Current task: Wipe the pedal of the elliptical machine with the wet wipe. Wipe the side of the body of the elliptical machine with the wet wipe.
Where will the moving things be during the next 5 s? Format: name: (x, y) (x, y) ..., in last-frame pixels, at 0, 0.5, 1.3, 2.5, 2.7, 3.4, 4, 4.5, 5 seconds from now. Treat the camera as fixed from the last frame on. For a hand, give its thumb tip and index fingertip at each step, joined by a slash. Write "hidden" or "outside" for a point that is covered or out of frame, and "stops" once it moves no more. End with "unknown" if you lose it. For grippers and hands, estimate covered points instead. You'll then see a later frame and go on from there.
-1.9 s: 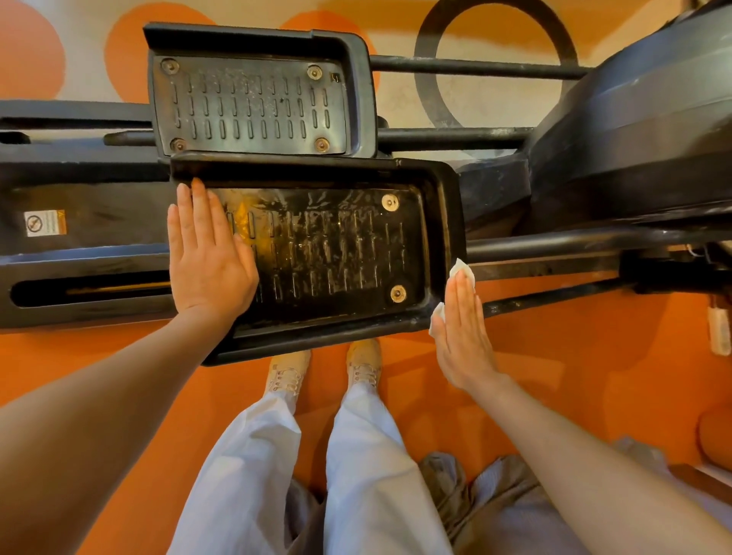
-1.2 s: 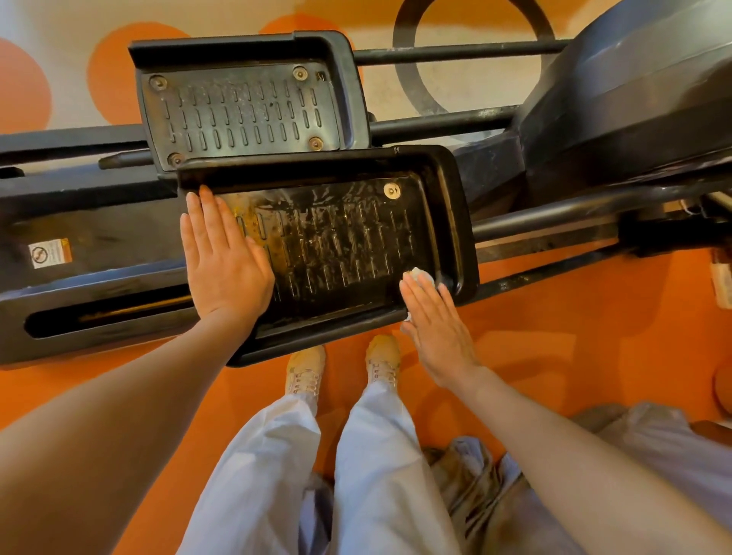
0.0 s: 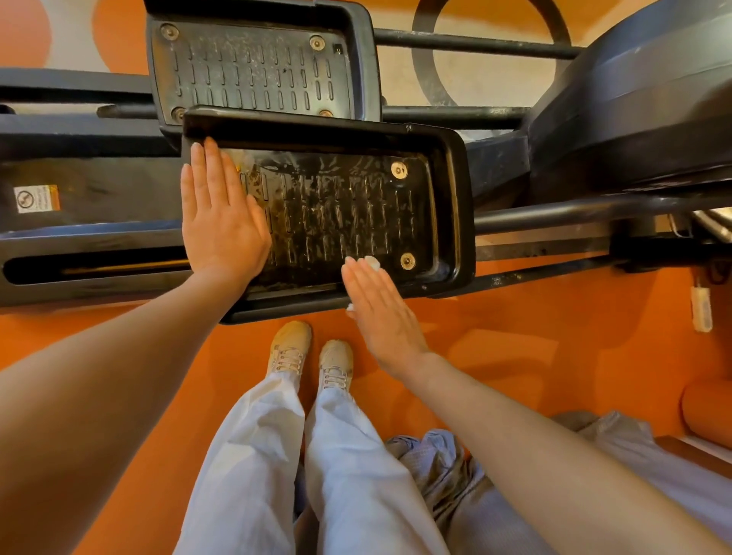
white wet wipe: (367, 270) (347, 271) (285, 279) (397, 286) (424, 293) hidden hidden hidden (551, 256)
left hand: (250, 191)/(215, 146) (248, 190)/(214, 146) (247, 196)/(221, 152) (302, 219)/(290, 169) (348, 232)/(342, 181) (488, 319)/(489, 272) (544, 327)/(534, 288) (531, 262)/(516, 229) (523, 262)/(499, 238)
right hand: (352, 308)/(348, 266) (337, 307)/(333, 269) (259, 325)/(256, 277) (424, 310)/(404, 264) (441, 309)/(429, 260) (545, 361)/(536, 315) (602, 356)/(595, 312) (576, 274)/(565, 249) (564, 260)/(547, 244)

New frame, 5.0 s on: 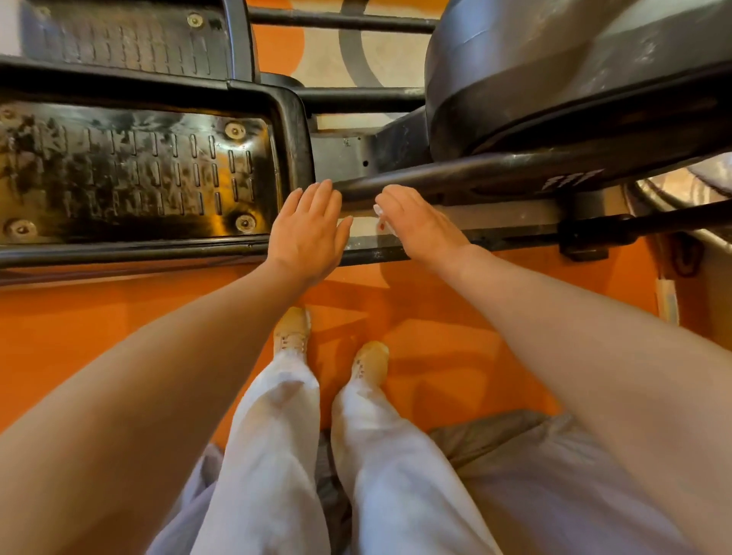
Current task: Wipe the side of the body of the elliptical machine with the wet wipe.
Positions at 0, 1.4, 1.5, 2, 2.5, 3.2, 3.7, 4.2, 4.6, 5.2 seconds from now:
white wet wipe: (380, 214) (351, 172) hidden hidden hidden hidden hidden hidden hidden hidden
left hand: (347, 220)/(332, 197) (321, 187)/(314, 157) (321, 188)/(312, 153) (320, 187)/(310, 153) (325, 182)/(310, 139) (329, 176)/(312, 136) stops
right hand: (390, 217)/(378, 201) (355, 192)/(352, 184) (363, 199)/(354, 185) (339, 189)/(355, 185) (334, 183)/(354, 179) (392, 176)/(400, 160) (420, 177)/(444, 147) (443, 173)/(484, 145) (484, 158)/(542, 148) (483, 157)/(545, 140)

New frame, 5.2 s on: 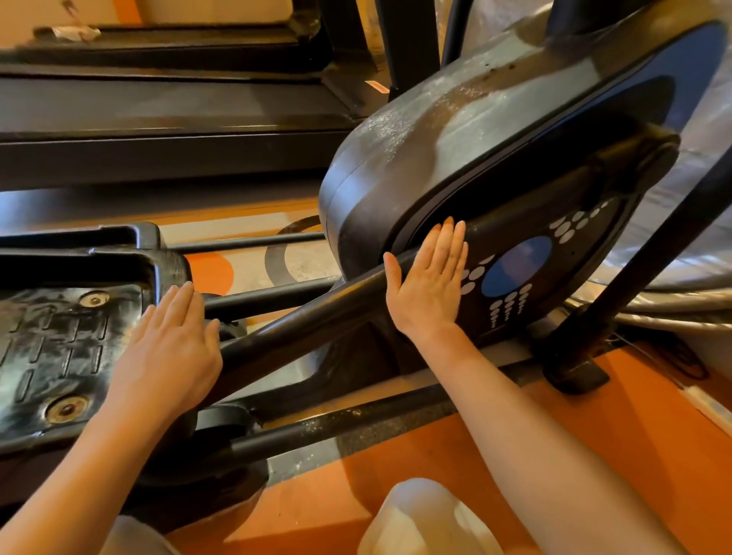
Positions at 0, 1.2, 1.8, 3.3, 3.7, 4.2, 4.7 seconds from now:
left hand: (213, 318)/(192, 282) (216, 316)/(191, 278) (338, 303)/(325, 273) (411, 282)/(438, 247) (412, 283)/(441, 246) (411, 282)/(440, 246) (409, 284)/(416, 251)
right hand: (392, 253)/(445, 225) (472, 215)/(515, 190) (466, 220)/(503, 193) (524, 185)/(567, 165) (532, 190)/(561, 164) (513, 211)/(506, 188) (488, 237)/(482, 219)

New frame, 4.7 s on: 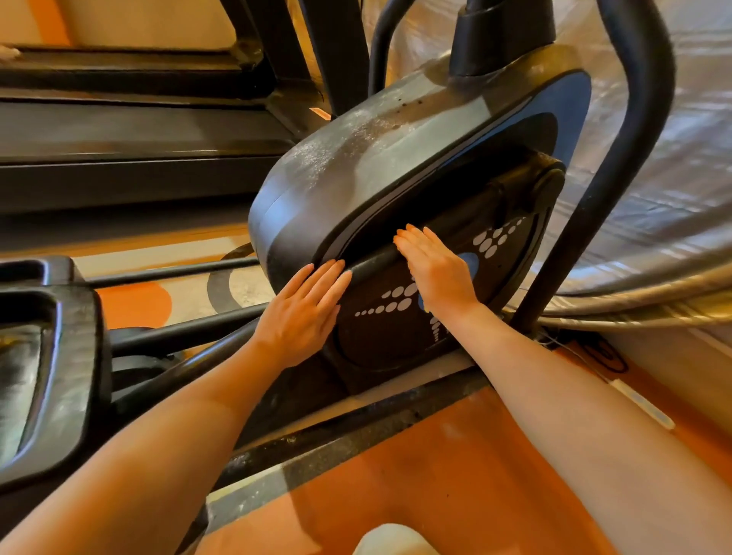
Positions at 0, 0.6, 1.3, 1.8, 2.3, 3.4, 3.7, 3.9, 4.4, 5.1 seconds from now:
white wet wipe: hidden (361, 357) (245, 437) (168, 477) (151, 505) (158, 515) (196, 489) (218, 474) (263, 443) (288, 458)
left hand: (337, 306)/(344, 273) (279, 405)/(283, 365) (187, 496)/(167, 449) outside/(114, 499) outside/(109, 503) (125, 554)/(112, 495) (128, 549)/(116, 491) (141, 535)/(129, 479) (151, 513)/(141, 465) (180, 494)/(166, 448)
right hand: (409, 256)/(404, 240) (355, 334)/(344, 309) (234, 411)/(220, 380) (156, 442)/(142, 409) (149, 499)/(141, 466) (154, 517)/(150, 473) (177, 510)/(159, 462) (229, 486)/(220, 442) (273, 472)/(264, 431) (299, 459)/(288, 420)

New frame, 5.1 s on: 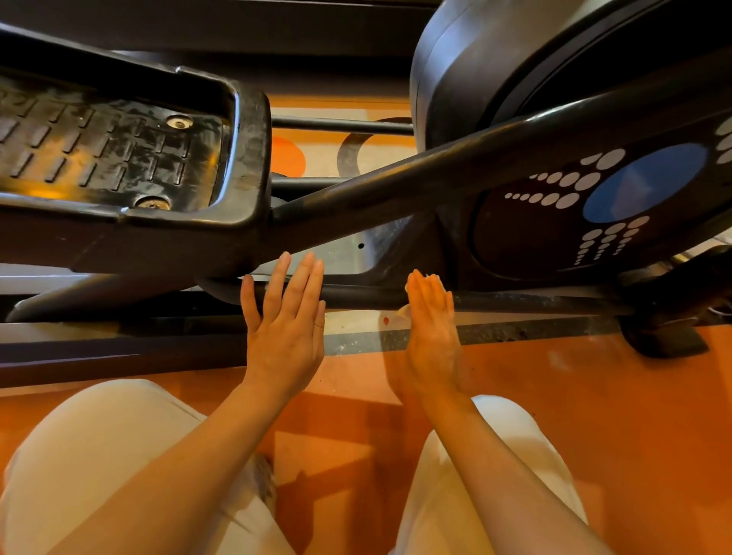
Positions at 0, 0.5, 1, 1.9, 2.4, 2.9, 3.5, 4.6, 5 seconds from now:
white wet wipe: (407, 309) (426, 309) (443, 302) (490, 294) (506, 295) (518, 290) (529, 291) (550, 296) (550, 304)
left hand: (318, 298)/(311, 257) (334, 300)/(329, 259) (343, 295)/(335, 258) (355, 296)/(340, 258) (361, 295)/(346, 255) (360, 293)/(344, 254) (361, 296)/(346, 256) (445, 306)/(431, 280) (525, 301)/(532, 277)
right hand: (418, 314)/(415, 275) (431, 309)/(438, 276) (450, 295)/(459, 275) (505, 295)/(514, 290) (512, 295)/(530, 284) (517, 307)/(535, 282) (534, 303)/(546, 283) (559, 290)/(563, 286) (564, 296)/(563, 289)

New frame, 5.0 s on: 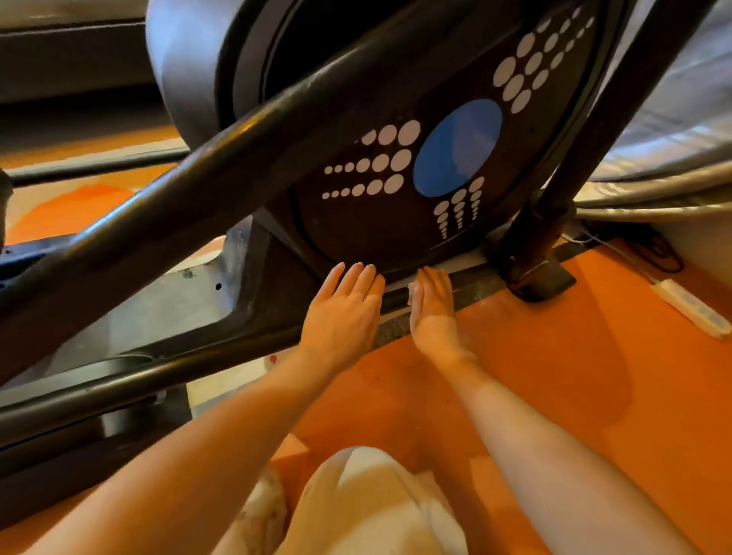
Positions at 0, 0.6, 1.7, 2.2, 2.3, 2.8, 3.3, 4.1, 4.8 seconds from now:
white wet wipe: (412, 294) (417, 296) hidden hidden hidden (406, 299) (391, 294) (432, 243) outside
left hand: (375, 304)/(376, 276) (400, 296)/(396, 275) (406, 288)/(395, 273) (397, 295)/(385, 279) (396, 293)/(385, 276) (378, 304)/(372, 278) (361, 306)/(351, 280) (399, 210)/(389, 200) (449, 13)/outside
right hand: (417, 283)/(422, 273) (426, 287)/(431, 268) (471, 265)/(476, 257) (437, 282)/(442, 266) (431, 284)/(436, 268) (410, 296)/(407, 276) (400, 303)/(388, 278) (452, 239)/(431, 216) outside

